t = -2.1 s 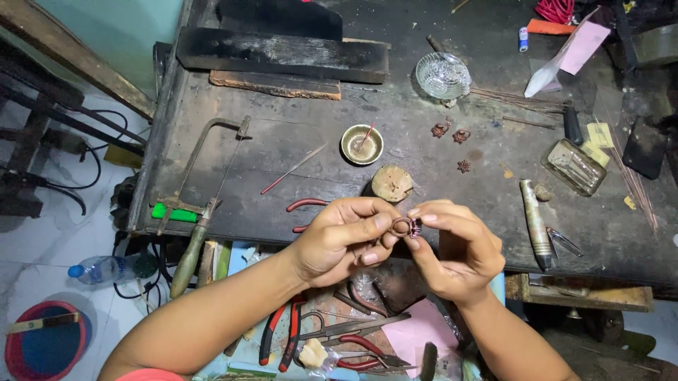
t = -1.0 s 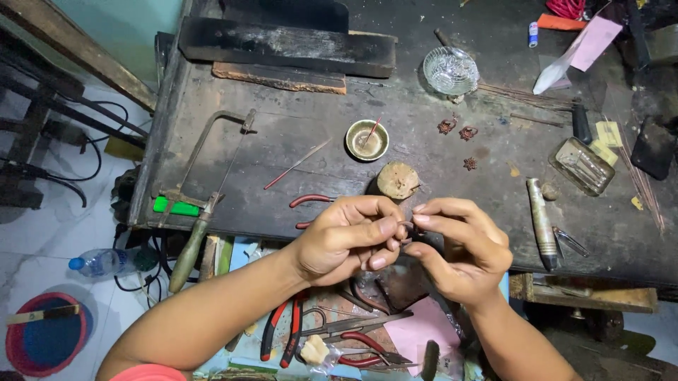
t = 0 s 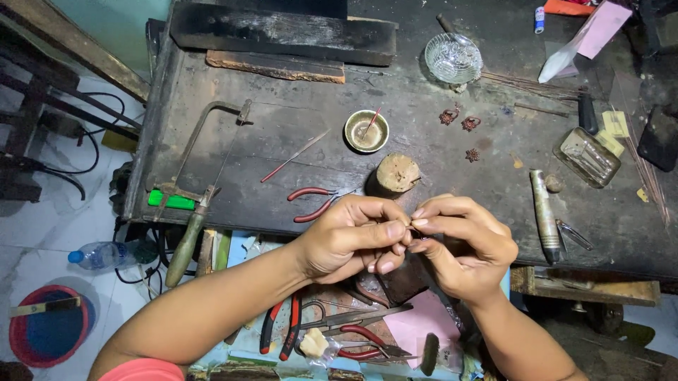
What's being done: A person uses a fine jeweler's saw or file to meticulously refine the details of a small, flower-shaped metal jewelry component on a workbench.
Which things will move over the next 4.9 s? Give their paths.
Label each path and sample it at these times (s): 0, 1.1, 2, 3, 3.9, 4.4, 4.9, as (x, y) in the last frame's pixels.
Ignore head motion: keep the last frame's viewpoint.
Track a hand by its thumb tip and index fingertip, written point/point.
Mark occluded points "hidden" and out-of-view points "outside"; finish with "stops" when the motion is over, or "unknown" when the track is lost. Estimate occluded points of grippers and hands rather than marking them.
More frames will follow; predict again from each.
copper flower-shaped ring: (412, 231) (421, 223) (416, 228) (412, 229) (413, 227) (414, 224) (426, 231)
left hand: (401, 229)/(409, 237) (400, 224)/(409, 229) (398, 221)/(407, 226) (397, 220)/(405, 225) (397, 219)/(405, 220) (398, 216)/(408, 215) (415, 251)/(411, 209)
right hand: (413, 240)/(418, 227) (424, 230)/(436, 214) (412, 234)/(427, 225) (409, 235)/(419, 228) (406, 232)/(420, 228) (407, 232)/(419, 223) (440, 246)/(443, 224)

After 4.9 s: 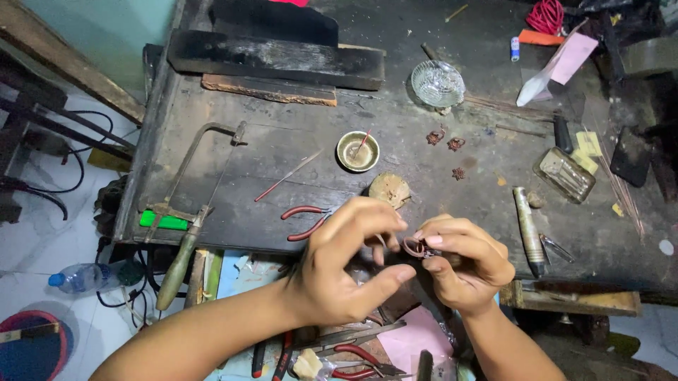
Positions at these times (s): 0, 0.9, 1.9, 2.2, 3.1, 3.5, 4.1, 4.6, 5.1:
copper flower-shaped ring: (417, 248) (411, 239) (407, 239) (405, 229) (406, 235) (404, 233) (412, 235) stops
left hand: (408, 268)/(403, 228) (400, 255)/(405, 241) (395, 249)/(397, 237) (394, 238)/(395, 227) (392, 238)/(391, 232) (391, 229)/(392, 229) (410, 254)/(398, 238) (414, 256)/(412, 241) (413, 253)/(403, 239)
right hand: (431, 262)/(434, 241) (418, 249)/(419, 236) (414, 250)/(416, 234) (418, 236)/(420, 226) (417, 237)/(418, 236) (412, 235)/(417, 235) (419, 242)/(423, 230) stops

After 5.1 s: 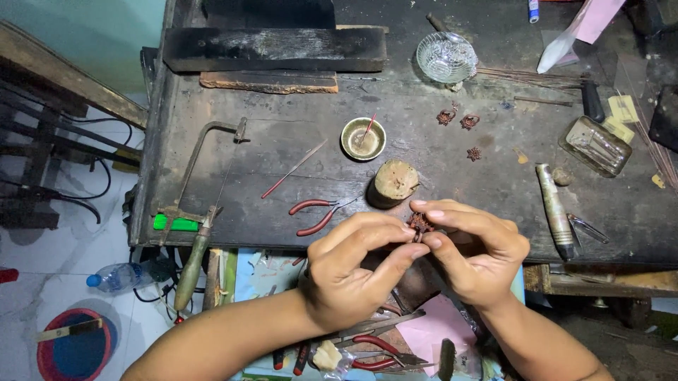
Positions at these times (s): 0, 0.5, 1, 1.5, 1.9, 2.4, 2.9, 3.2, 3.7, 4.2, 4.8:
copper flower-shaped ring: (420, 225) (419, 221) (416, 226) (414, 227) (412, 226) (423, 223) (423, 236) (421, 239) (421, 240) (422, 239) (425, 227)
left hand: (419, 248)/(408, 234) (403, 229)/(408, 222) (405, 232)/(406, 233) (403, 232)/(405, 234) (403, 233)/(404, 234) (402, 242)/(403, 223) (418, 261)/(421, 246) (420, 265)/(421, 250) (417, 266)/(421, 252) (414, 262)/(421, 253) (404, 242)/(409, 232)
right hand: (428, 235)/(429, 217) (415, 242)/(428, 209) (416, 246)/(423, 218) (412, 243)/(417, 218) (411, 242)/(416, 217) (421, 237)/(431, 213) (433, 243)/(432, 233) (432, 245)/(433, 239) (431, 245)/(433, 241) (432, 243)/(431, 238) (423, 233)/(437, 209)

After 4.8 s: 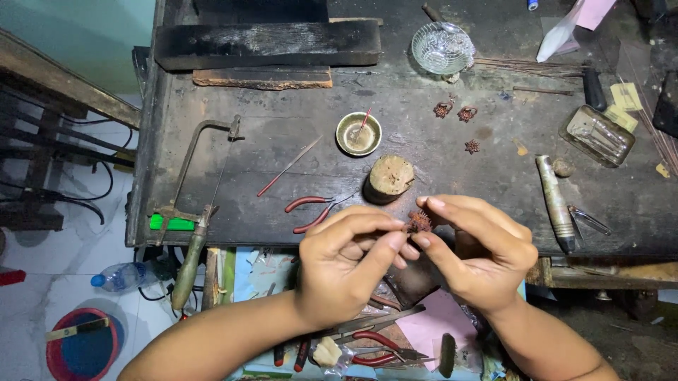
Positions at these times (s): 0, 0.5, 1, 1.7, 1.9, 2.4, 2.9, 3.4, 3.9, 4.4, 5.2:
copper flower-shaped ring: (418, 223) (414, 225) (418, 229) (406, 227) (405, 227) (407, 228) (413, 231) (413, 239) (412, 240) (413, 239) (417, 237)
left hand: (398, 239)/(402, 228) (394, 235)/(396, 225) (400, 241)/(402, 228) (396, 235)/(398, 233) (396, 233)/(398, 231) (397, 235)/(401, 231) (396, 238)/(400, 239) (395, 243)/(405, 247) stops
right hand: (418, 229)/(431, 205) (412, 238)/(423, 209) (423, 237)/(426, 219) (413, 232)/(417, 227) (412, 230)/(414, 226) (413, 231)/(418, 224) (427, 239)/(425, 225) (422, 241)/(421, 235) (420, 243)/(422, 237) (423, 246)/(422, 238) (425, 245)/(422, 232)

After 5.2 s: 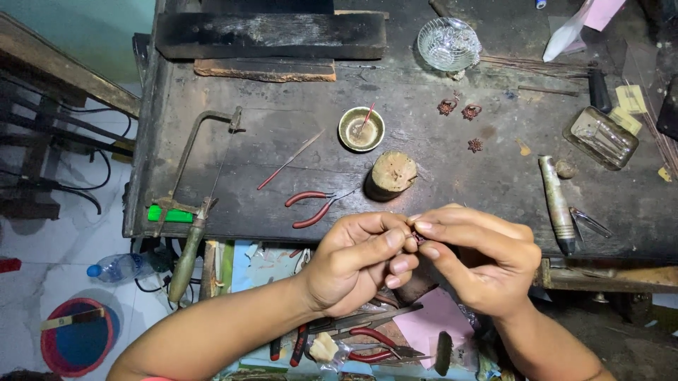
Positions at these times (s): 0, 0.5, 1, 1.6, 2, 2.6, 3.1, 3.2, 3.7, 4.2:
left hand: (399, 239)/(409, 247) (405, 240)/(414, 235) (399, 232)/(406, 229) (402, 239)/(402, 231) (401, 238)/(407, 235) (406, 244)/(413, 239) stops
right hand: (425, 243)/(422, 230) (435, 241)/(431, 221) (414, 246)/(430, 215) (414, 240)/(430, 212) (417, 231)/(426, 213) (421, 233)/(422, 229) stops

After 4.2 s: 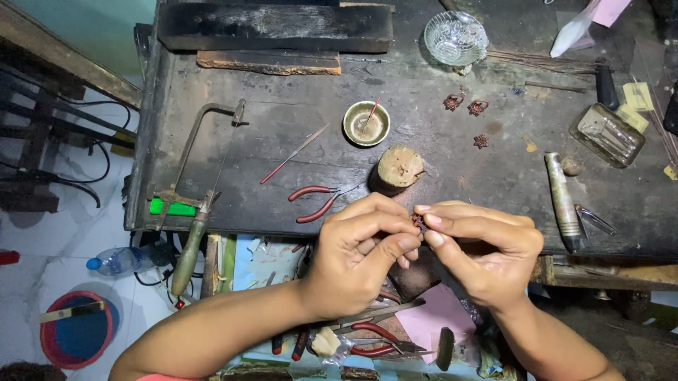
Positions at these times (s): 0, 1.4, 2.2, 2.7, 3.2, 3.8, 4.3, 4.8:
copper flower-shaped ring: (418, 222) (427, 220) (437, 197) (454, 192) (452, 191) (438, 200) (439, 206) (438, 207)
left hand: (414, 238)/(420, 239) (425, 239)/(427, 235) (415, 204)/(424, 205) (424, 196)/(438, 193) (422, 201)/(428, 194) (417, 209)/(423, 203) (415, 217)/(424, 206) (415, 220)/(425, 213)
right hand: (431, 229)/(428, 224) (438, 228)/(436, 215) (442, 214)/(472, 171) (441, 215)/(469, 176) (436, 215)/(461, 178) (434, 217)/(453, 186) (432, 221)/(462, 191) (448, 218)/(451, 201)

